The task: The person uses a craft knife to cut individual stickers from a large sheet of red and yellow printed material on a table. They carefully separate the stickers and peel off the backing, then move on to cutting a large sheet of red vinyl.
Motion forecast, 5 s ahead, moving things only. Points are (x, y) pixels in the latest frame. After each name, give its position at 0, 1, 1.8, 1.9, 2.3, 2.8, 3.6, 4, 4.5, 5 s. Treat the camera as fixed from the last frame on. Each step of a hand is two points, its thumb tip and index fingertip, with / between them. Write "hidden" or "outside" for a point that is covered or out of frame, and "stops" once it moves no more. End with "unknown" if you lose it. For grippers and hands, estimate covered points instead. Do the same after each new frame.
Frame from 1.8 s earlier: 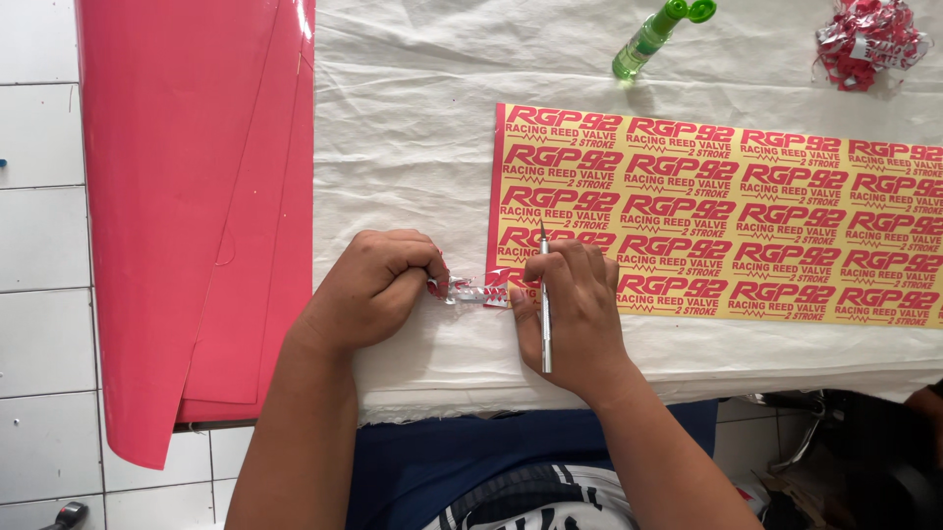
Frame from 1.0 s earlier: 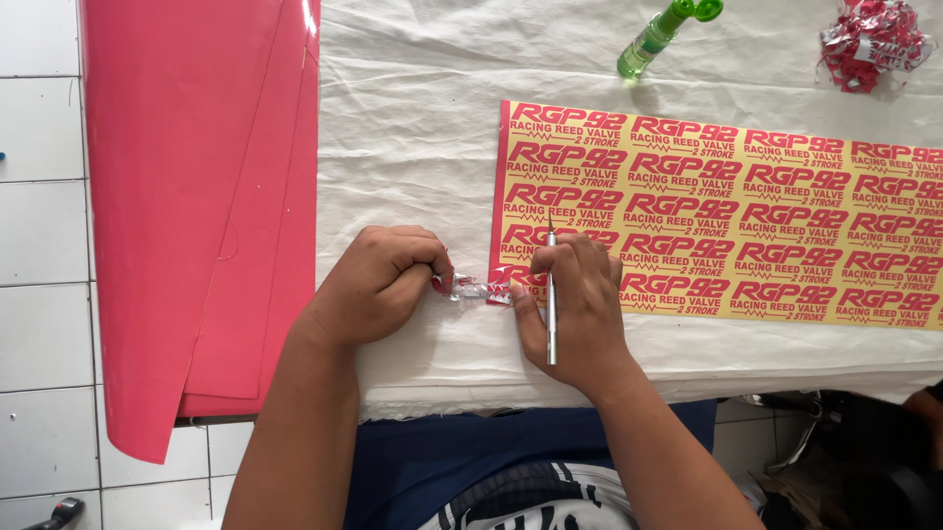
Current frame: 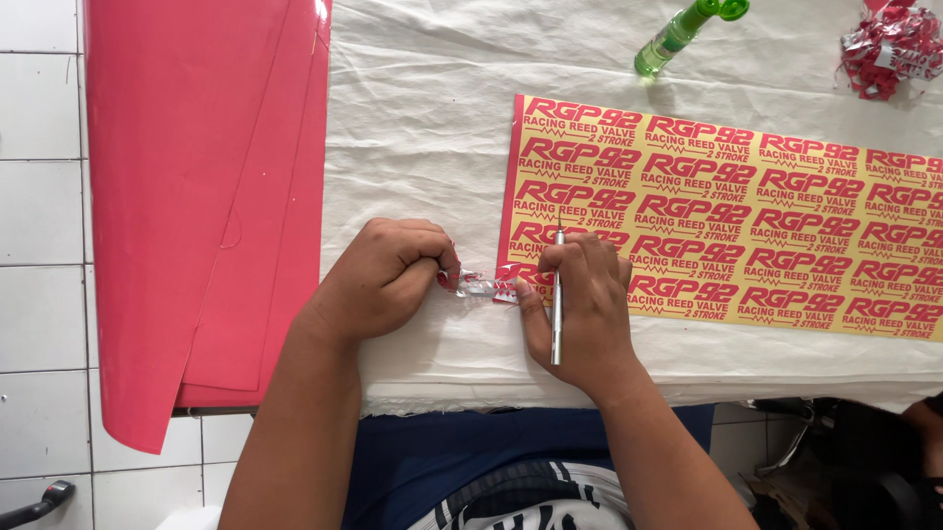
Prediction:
red and silver vinyl scrap strip: (476, 287) (474, 285) (472, 277) (472, 276) (470, 273) (472, 266) (486, 264) (466, 261) (468, 249) (470, 257)
left hand: (425, 255)/(448, 287) (420, 251)/(441, 286) (414, 239)/(437, 272) (416, 239)/(439, 272) (408, 234)/(435, 262) (411, 226)/(442, 249) (431, 236)/(468, 250) (414, 239)/(442, 250) (417, 225)/(444, 235) (418, 224)/(448, 241)

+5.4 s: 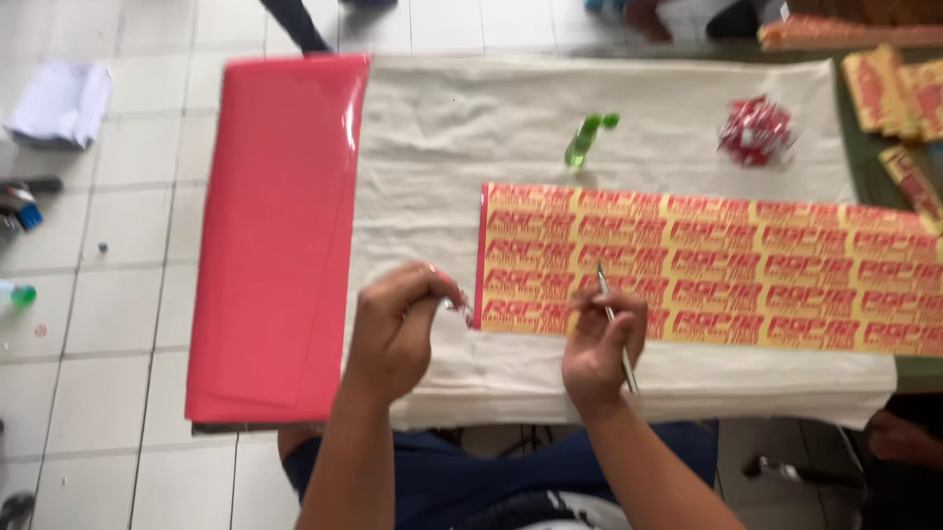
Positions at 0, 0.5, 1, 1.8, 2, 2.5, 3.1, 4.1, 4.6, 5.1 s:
silver craft knife: (616, 328) (754, 331) (763, 329) (757, 331) (759, 331) (761, 334) (766, 335) (884, 383) (806, 371) (824, 337)
red and silver vinyl scrap strip: (458, 305) (639, 251) (776, 110) (770, 127) hidden hidden hidden hidden hidden hidden
left hand: (434, 285)/(460, 308) (622, 228)/(643, 245) (790, 107)/(794, 112) (750, 142)/(764, 124) (764, 132)/(765, 104) (766, 142)/(782, 143) (757, 130)/(771, 117) (791, 317)/(766, 213) (652, 341)/(664, 276) (606, 313)/(648, 275)
right hand: (634, 319)/(600, 305) (749, 310)/(748, 312) (741, 304)/(757, 300) (732, 308)/(749, 304) (735, 308)/(749, 306) (738, 308)/(752, 306) (746, 308)/(758, 307) (819, 346)/(845, 345) (731, 367)/(753, 364) (751, 310)/(787, 321)

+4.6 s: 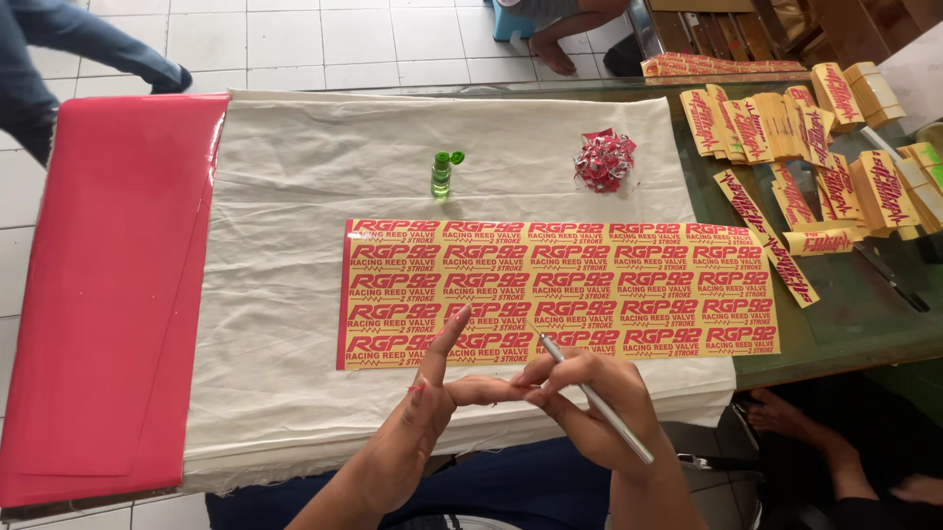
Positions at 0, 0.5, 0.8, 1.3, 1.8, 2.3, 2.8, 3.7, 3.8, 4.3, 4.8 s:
silver craft knife: (592, 396) (625, 358) (648, 185) (661, 198) (554, 404) (528, 423) (567, 363) (655, 253) (639, 286) (530, 463) (526, 454)
left hand: (423, 385)/(468, 312) (416, 352)/(470, 309) (385, 392)/(427, 343) (356, 396)/(402, 344) (352, 442)/(397, 345) (370, 508)/(418, 384) (426, 471)/(418, 392) (469, 430)/(464, 398) (470, 430)/(467, 404) (460, 481)/(466, 461) (464, 501)/(475, 474)
right hand: (533, 397)/(548, 393) (568, 336)/(594, 345) (623, 171)/(632, 178) (632, 178)/(658, 187) (495, 410)/(533, 401) (476, 403)/(515, 420) (519, 347)/(553, 357) (634, 217)/(630, 231) (613, 254)/(617, 270) (478, 472)/(496, 465) (473, 466)/(490, 461)

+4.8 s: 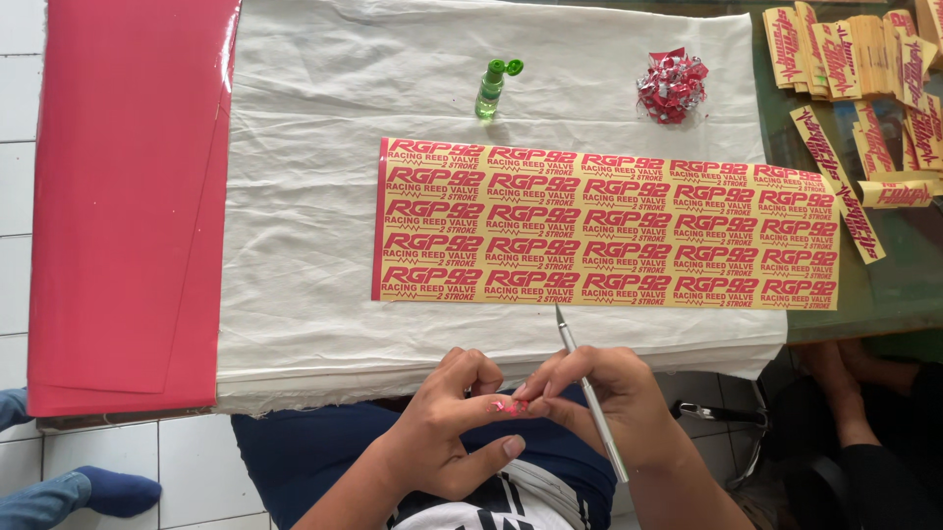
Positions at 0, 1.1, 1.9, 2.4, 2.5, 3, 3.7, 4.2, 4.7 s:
silver craft knife: (591, 396) (569, 394) (568, 385) (565, 386) (564, 385) (572, 377) (558, 386) (585, 359) (657, 254)
left hand: (520, 440)/(531, 413) (497, 426)/(513, 366) (483, 408)/(520, 381) (486, 409)/(521, 382) (487, 413)/(521, 383) (495, 419)/(520, 381) (489, 413)/(517, 375) (502, 405)/(527, 362) (492, 362)/(493, 334)
right hand: (530, 405)/(550, 401) (522, 382)/(537, 391) (518, 381)/(543, 386) (519, 383)/(542, 388) (516, 383)/(541, 388) (523, 378)/(547, 385) (514, 381)/(534, 388) (536, 360)/(561, 362) (617, 233)/(637, 248)

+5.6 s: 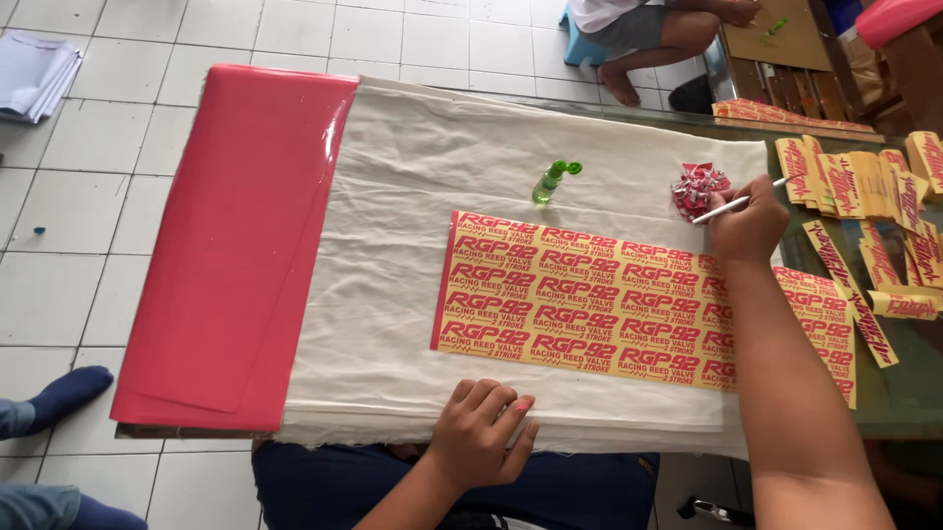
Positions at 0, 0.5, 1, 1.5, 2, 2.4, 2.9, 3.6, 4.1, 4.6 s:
silver craft knife: (738, 202) (768, 210) (587, 381) (518, 369) (517, 312) (521, 311) (519, 312) (678, 332) (703, 382) (700, 384)
left hand: (537, 424)/(530, 403) (431, 379)/(430, 345) (478, 356)/(474, 313) (434, 324)/(434, 278) (454, 362)/(442, 270) (452, 367)/(442, 320) (456, 361)/(445, 317) (566, 362)/(569, 325) (730, 170)/(754, 148) (699, 209)/(707, 177)
right hand: (711, 193)/(734, 200) (761, 180)/(773, 202) (553, 368)/(545, 353) (478, 353)/(469, 356) (485, 315)/(494, 291) (489, 318)/(500, 288) (488, 319)/(499, 291) (672, 311)/(638, 301) (686, 359)/(695, 350) (681, 358)/(695, 351)

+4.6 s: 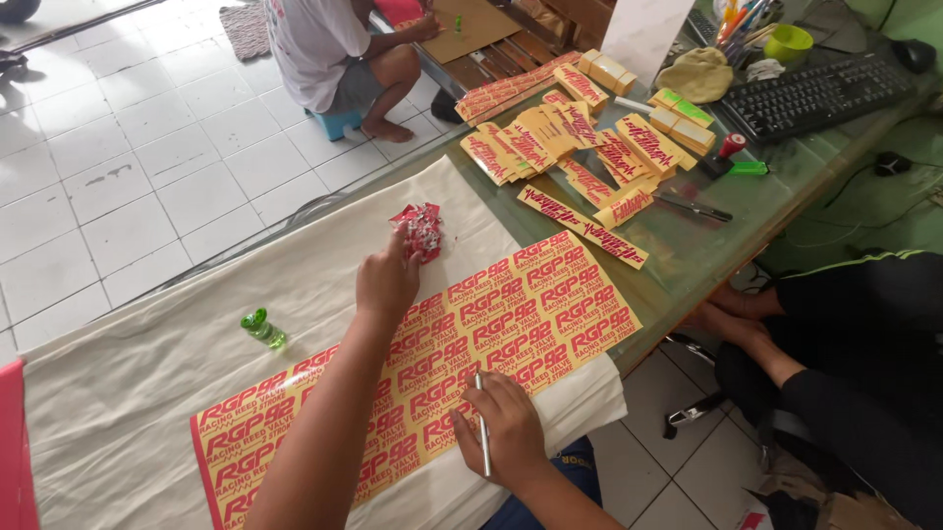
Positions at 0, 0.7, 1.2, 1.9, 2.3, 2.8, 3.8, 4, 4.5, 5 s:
silver craft knife: (483, 424) (481, 429) (481, 430) (481, 421) (466, 411) outside outside outside outside (269, 525)
left hand: (417, 254)/(405, 225) (403, 226)/(393, 213) (401, 243)/(401, 215) (391, 426)/(380, 393) (197, 518)/(164, 474) outside/(205, 456) outside/(185, 464) outside/(185, 464) outside/(190, 472) outside/(193, 475)
right hand: (455, 413)/(463, 397) (452, 416)/(459, 401) (454, 415)/(459, 404) (432, 438)/(460, 392) (430, 430)/(444, 390) outside outside outside outside outside

